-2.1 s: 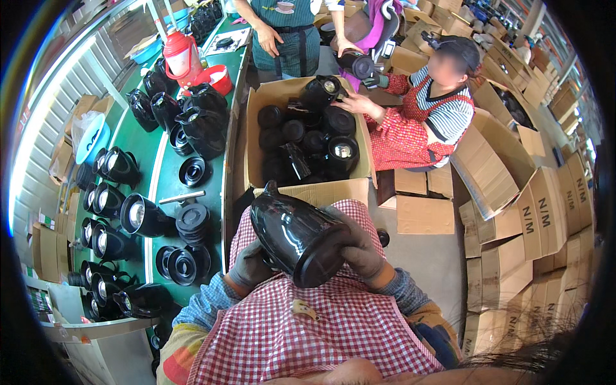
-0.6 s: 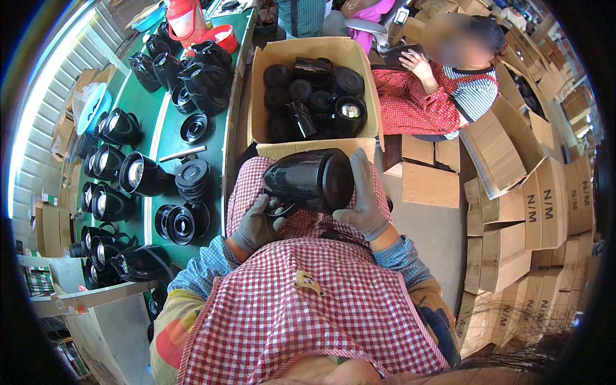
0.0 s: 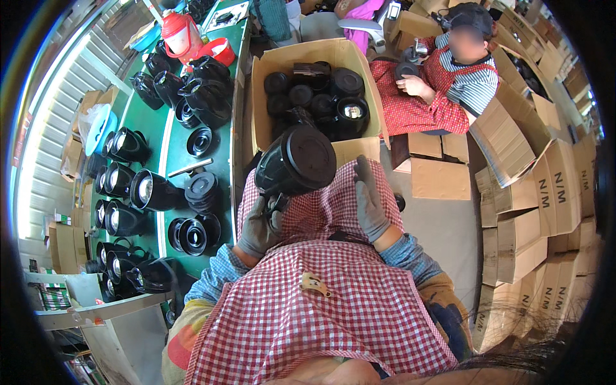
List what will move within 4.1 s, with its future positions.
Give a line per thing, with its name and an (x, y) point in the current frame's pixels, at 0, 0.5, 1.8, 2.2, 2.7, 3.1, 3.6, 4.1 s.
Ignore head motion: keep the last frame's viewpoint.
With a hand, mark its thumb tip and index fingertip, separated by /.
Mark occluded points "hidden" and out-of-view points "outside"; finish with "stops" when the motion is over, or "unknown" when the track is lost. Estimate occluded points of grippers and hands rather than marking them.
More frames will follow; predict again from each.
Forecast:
black thermos jug: (294, 162) (298, 155) (395, 100) (369, 78) (301, 46) (299, 49) (305, 54) (309, 49)
left hand: (256, 198)/(272, 187) (255, 196)/(270, 186) (252, 183)/(261, 178) (254, 182)/(264, 180) (254, 190)/(269, 183) (248, 193)/(265, 185) stops
right hand: (358, 182)/(362, 157) (343, 183)/(340, 167) (345, 151)/(366, 117) (342, 132)/(359, 102) (312, 65)/(327, 43) (318, 62)/(336, 44) (324, 65)/(339, 49) (327, 59)/(344, 45)

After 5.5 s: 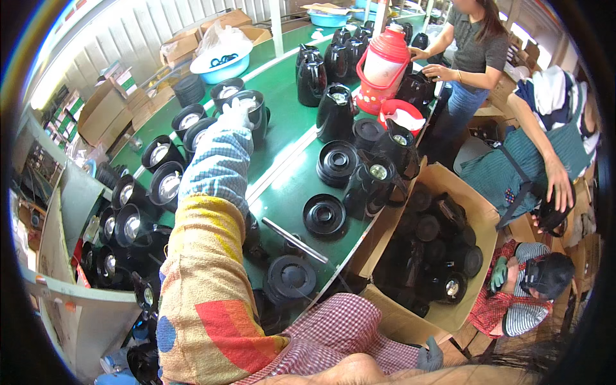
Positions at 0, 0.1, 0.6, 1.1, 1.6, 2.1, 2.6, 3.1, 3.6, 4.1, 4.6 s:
black thermos jug: (250, 116) (246, 115) (338, 185) (388, 381) (377, 376) (374, 372) (382, 373) outside outside outside outside
round black base cap: (292, 276) (292, 276) (292, 276) (292, 276) (292, 276) (292, 276) (290, 271) (424, 371) outside (395, 382) (392, 384)
left hand: (251, 128)/(249, 106) (247, 124)/(244, 105) (304, 215)/(304, 199) (366, 371)/(381, 370) (390, 347)/(403, 342) (390, 350)/(403, 349) (284, 288)/(289, 267) (402, 376)/(416, 351) (399, 372)/(403, 371) (395, 371)/(401, 368) (393, 374)/(398, 371)
right hand: (422, 351)/(431, 340) (423, 347)/(434, 336) (411, 344)/(419, 331) (430, 366)/(426, 339) (392, 378)/(409, 369) (413, 384)/(417, 378) (417, 362)/(408, 350) (459, 364)/(435, 339) outside/(400, 380) (402, 383)/(398, 379) (401, 380)/(399, 380)

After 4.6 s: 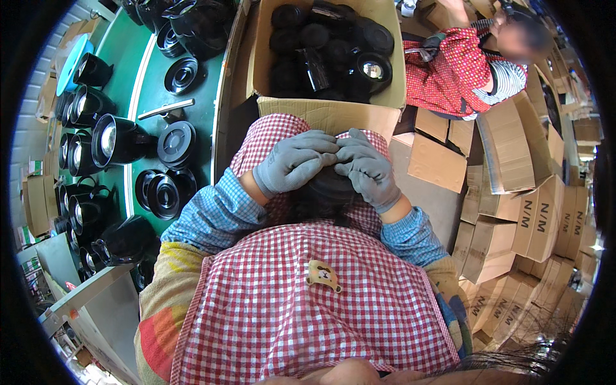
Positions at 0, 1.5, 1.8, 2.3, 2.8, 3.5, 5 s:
black thermos jug: (325, 191) (322, 178) (324, 182) (327, 179) (312, 177) (322, 178) (324, 176)
round black base cap: (329, 177) (325, 164) (327, 167) (331, 167) (328, 168) stops
metal T-handle wrench: (167, 110) (167, 110) (167, 110) (167, 110) (167, 110) (167, 110) (205, 65)
left hand: (319, 163)/(332, 160) (317, 155)/(303, 102) (323, 166)/(317, 105) (319, 149)/(320, 132) (352, 154)/(353, 149) (341, 151)/(354, 150) (192, 86)/(186, 80)
right hand: (349, 172)/(346, 173) (324, 202)/(323, 159) (335, 188)/(332, 152) (342, 192)/(335, 136) (307, 222)/(276, 181) (345, 196)/(319, 162) (349, 107)/(347, 66)

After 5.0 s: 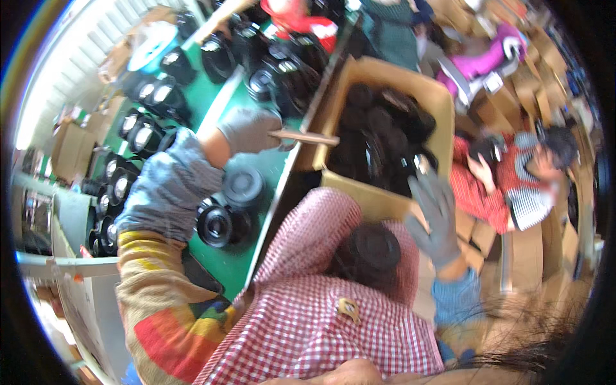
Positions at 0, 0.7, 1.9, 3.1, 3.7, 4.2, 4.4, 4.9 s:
black thermos jug: (368, 256) (368, 256) (368, 256) (368, 256) (352, 247) (265, 154) (202, 94) (207, 69)
round black base cap: (374, 247) (374, 247) (374, 247) (374, 247) (359, 230) hidden hidden hidden
metal T-handle wrench: (296, 138) (391, 240) (404, 229) (391, 225) (434, 216) (334, 159) (271, 153) (264, 155)
left hand: (275, 147)/(269, 138) (373, 241)/(372, 228) (391, 192)/(392, 182) (366, 262)/(353, 260) (314, 279)/(318, 275) (236, 194)/(241, 184) (203, 123)/(204, 114) (216, 65)/(213, 78)
right hand: (404, 215)/(412, 181) (398, 249)/(390, 228) (411, 236)/(379, 204) (390, 236)/(397, 233) (435, 225)/(425, 226) (352, 177)/(353, 178) (293, 164)/(300, 165) (326, 171)/(326, 163)

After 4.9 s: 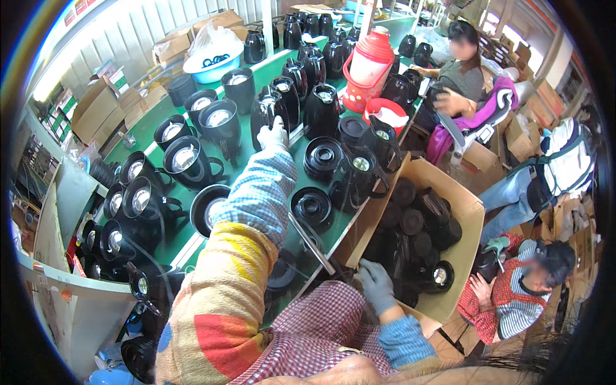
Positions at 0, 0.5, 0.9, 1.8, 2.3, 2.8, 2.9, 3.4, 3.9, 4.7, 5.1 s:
black thermos jug: (269, 117) (257, 113) (268, 111) stops
pair of black thermos jugs: (231, 108) (231, 108) (231, 108) (230, 104) (216, 107) (200, 65) (221, 47) (414, 130) (505, 281) (469, 177) (456, 215)
left hand: (280, 117)/(271, 127) (273, 113)/(267, 122) (277, 116)/(272, 125) (221, 103)/(225, 83) (205, 100)/(211, 90) (194, 56)/(202, 50) (200, 38)/(210, 32) (338, 37)/(370, 26) (482, 235)/(498, 230) (453, 185)/(462, 184) (437, 226)/(444, 226)
right hand: (359, 272)/(361, 263) (349, 256)/(349, 246) (337, 230)/(339, 214) (335, 228)/(334, 220) (326, 226)/(328, 215) (325, 224)/(327, 213) (324, 223)/(327, 211) (390, 307)/(391, 300) (425, 305)/(438, 297) (417, 308)/(432, 299) (416, 307)/(432, 297)

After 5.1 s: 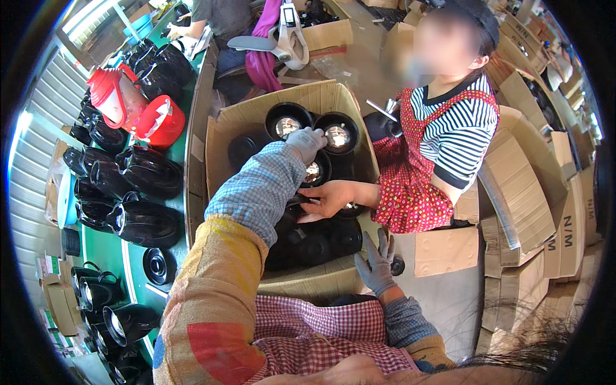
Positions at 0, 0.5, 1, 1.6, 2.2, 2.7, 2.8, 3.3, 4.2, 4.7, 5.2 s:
black thermos jug: (98, 215) (98, 215) (98, 215) (98, 215) (98, 215) (96, 210) (98, 208) (91, 208) (68, 226) stops
pair of black thermos jugs: (312, 129) (328, 164) (325, 195) hidden hidden hidden hidden hidden hidden hidden hidden
black thermos jug: (186, 203) (215, 219) (247, 234) hidden (67, 231) (52, 244) stops
black thermos jug: (146, 221) (146, 221) (146, 221) (146, 221) (143, 224) (108, 238) (105, 245) (87, 238) (86, 246) stops
black thermos jug: (151, 172) (151, 172) (151, 172) (151, 172) (151, 172) (151, 172) (151, 172) (151, 172) (151, 172) (129, 170) (102, 173)
black thermos jug: (113, 179) (113, 179) (113, 179) (113, 179) (113, 179) (113, 179) (113, 179) (113, 179) (111, 176) (70, 202) (111, 267)
left hand: (309, 153)/(319, 145) (320, 181)/(334, 176) (256, 225)/(244, 177) (60, 279)/(35, 247) (78, 213)/(67, 215) (100, 198)/(84, 185) (103, 198)/(89, 187) (86, 212)/(81, 199) (106, 192)/(97, 166) (74, 229)/(62, 222) (110, 286)/(102, 277)
right hand: (356, 258)/(367, 234) (358, 258)/(370, 231) (371, 253)/(380, 230) (236, 266)/(229, 234) (169, 222)/(173, 216) (142, 241)/(141, 234) (135, 247)/(136, 240) (103, 237)/(104, 233) (160, 164)/(167, 128) (138, 166)/(146, 164) (104, 172)/(111, 168)

